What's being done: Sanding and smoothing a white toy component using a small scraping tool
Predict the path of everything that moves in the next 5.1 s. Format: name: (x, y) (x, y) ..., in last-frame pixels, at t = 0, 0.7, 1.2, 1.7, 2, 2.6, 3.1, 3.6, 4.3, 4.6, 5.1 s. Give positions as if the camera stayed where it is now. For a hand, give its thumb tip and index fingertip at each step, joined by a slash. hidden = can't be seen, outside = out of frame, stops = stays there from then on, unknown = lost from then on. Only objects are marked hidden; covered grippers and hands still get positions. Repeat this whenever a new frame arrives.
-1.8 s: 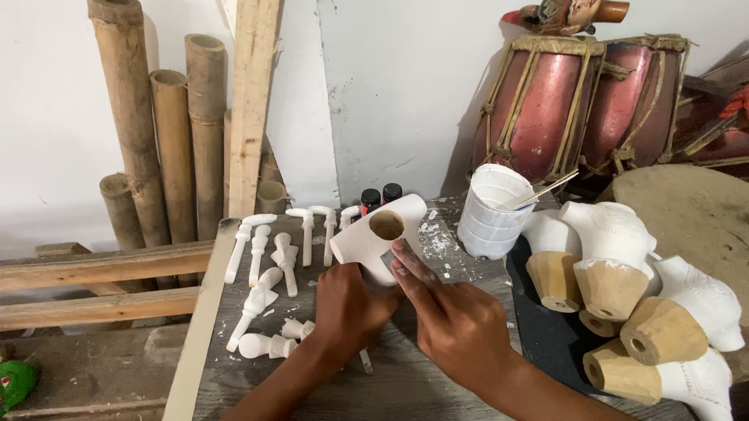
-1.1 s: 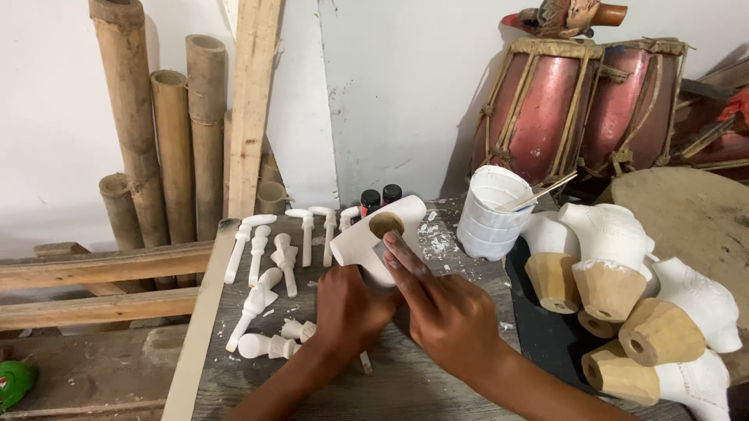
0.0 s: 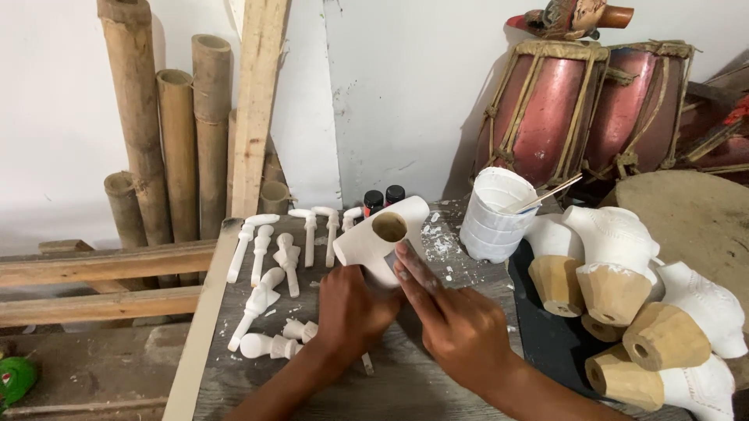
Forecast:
small gray sandpaper piece: (394, 261) (395, 258) (381, 242) (421, 227) (432, 231) (429, 243) (440, 247) (439, 254) (431, 265) (422, 274) (421, 270)
left hand: (399, 287)/(374, 299) (405, 284)/(379, 296) (401, 288)/(378, 279) (417, 282)/(379, 284) (422, 286)/(357, 227) (412, 257)/(378, 255) (390, 244)/(381, 263) (417, 276)/(391, 251) (420, 286)/(383, 266) (409, 282)/(384, 264) (410, 289)/(388, 269)
right hand: (439, 298)/(396, 262) (446, 292)/(399, 262) (431, 270)/(385, 243) (442, 247)/(425, 231) (447, 246)/(442, 236) (427, 251)/(435, 244) (441, 246)/(439, 253) (436, 254)/(431, 251) (411, 265)/(439, 273) (399, 263)/(425, 272) (398, 262)/(429, 271)

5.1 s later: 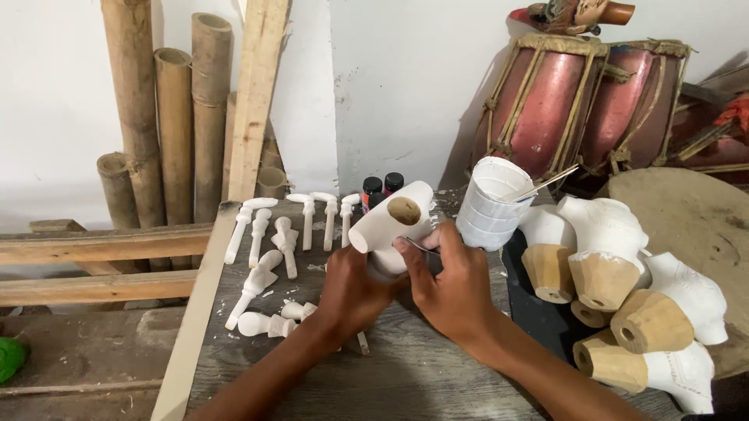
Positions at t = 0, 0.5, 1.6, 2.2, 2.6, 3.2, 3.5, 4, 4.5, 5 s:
small gray sandpaper piece: (423, 251) (425, 254) (430, 251) (430, 255) (430, 254) (434, 260) (444, 249) (430, 257) (419, 262) (412, 260)
right hand: (400, 243)/(430, 253) (404, 246)/(436, 258) (408, 244)/(437, 251) (412, 248)/(440, 256) (410, 245)/(438, 255) (416, 251)/(442, 255) (425, 237)/(450, 248) (407, 246)/(435, 252) (402, 258)/(423, 268) (407, 258)/(428, 270)

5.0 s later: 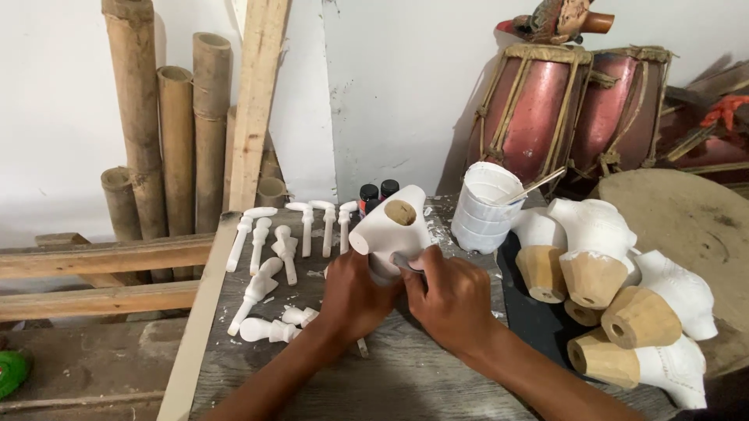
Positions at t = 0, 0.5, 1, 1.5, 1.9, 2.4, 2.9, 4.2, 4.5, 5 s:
small gray sandpaper piece: (408, 263) (411, 263) (401, 272) (396, 275) (398, 275) (414, 266) (418, 267) (390, 268) stops
left hand: (402, 274)/(388, 271) (403, 272)/(384, 261) (394, 277)/(379, 268) (380, 279)/(376, 264) (386, 281)/(385, 261) (400, 271)/(393, 255) (407, 274)/(392, 245) (388, 271)/(370, 265) (394, 265)/(375, 258) (384, 268)/(370, 262)
right hand: (404, 262)/(424, 272) (403, 266)/(424, 273) (403, 271)/(418, 281) (403, 273)/(410, 282) (399, 275)/(415, 278) (394, 258)/(416, 264) (396, 263)/(423, 273) (401, 266)/(409, 278) stops

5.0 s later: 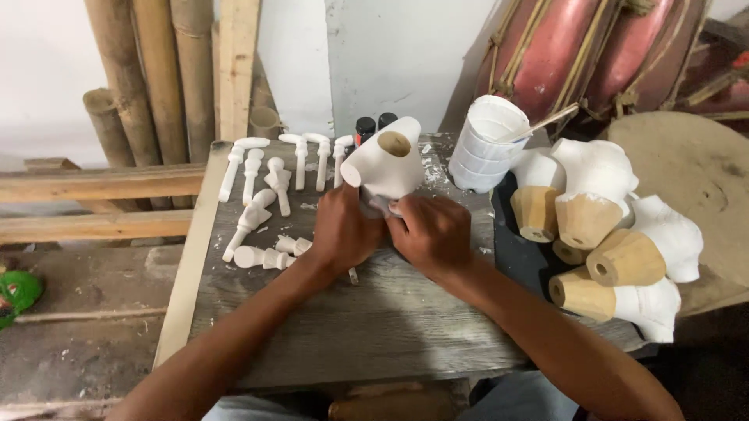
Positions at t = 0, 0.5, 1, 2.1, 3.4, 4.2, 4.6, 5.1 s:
small gray sandpaper piece: (385, 207) (397, 201) (386, 212) (392, 212) (392, 208) (400, 207) (401, 205) (389, 213)
left hand: (378, 207)/(365, 200) (392, 215)/(368, 204) (377, 216)/(364, 205) (388, 215)/(371, 197) (397, 221)/(377, 206) (395, 215)/(373, 199) (395, 216)/(375, 199) (384, 212)/(370, 197)

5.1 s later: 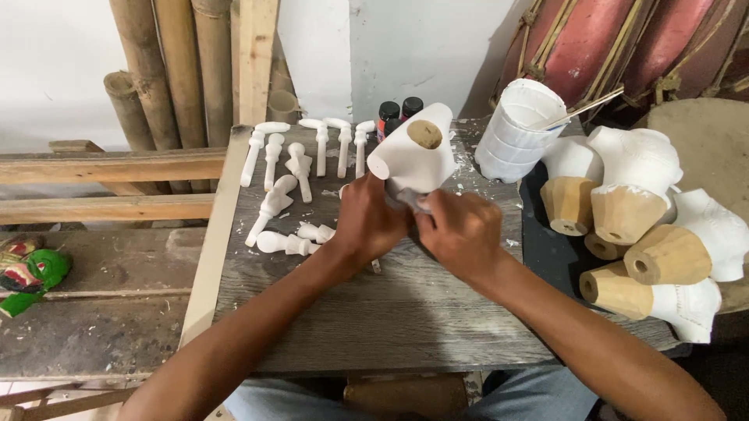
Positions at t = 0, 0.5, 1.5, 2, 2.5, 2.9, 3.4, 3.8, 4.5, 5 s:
white wooden puppet torso: (413, 153) (414, 155) (413, 153) (413, 168) (421, 172) (430, 172) stops
small gray sandpaper piece: (414, 202) (412, 202) (511, 164) (447, 174) (448, 192) (448, 203) (474, 189) (446, 198) (445, 202) (465, 192)
left hand: (408, 201)/(394, 186) (404, 206)/(390, 189) (436, 192)/(392, 164) (420, 164)/(422, 146) (419, 175)/(421, 142) (421, 173)/(413, 131) (431, 177)/(423, 128) (420, 174)/(422, 130) (424, 171)/(428, 130) (420, 167)/(427, 125)
right hand: (424, 200)/(433, 210) (420, 196)/(431, 215) (513, 141)/(504, 191) (453, 172)/(453, 176) (436, 183)/(455, 196) (422, 197)/(447, 198) (448, 177)/(475, 192) (421, 192)/(444, 203) (427, 189)/(447, 201) (441, 177)/(459, 191)

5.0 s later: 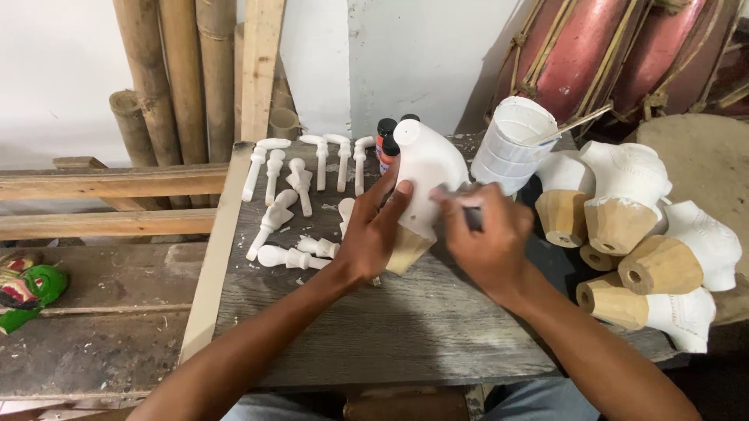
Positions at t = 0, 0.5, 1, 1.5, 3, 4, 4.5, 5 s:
small gray sandpaper piece: (462, 205) (458, 198) (439, 210) (460, 197) (462, 198) (443, 223) (461, 203) (439, 212)
right hand: (440, 191)/(457, 204) (431, 184)/(453, 202) (418, 203)/(437, 214) (440, 182)/(457, 200) (443, 182)/(460, 193) (421, 214)/(444, 219) (441, 188)/(459, 199) (416, 202)/(436, 210)

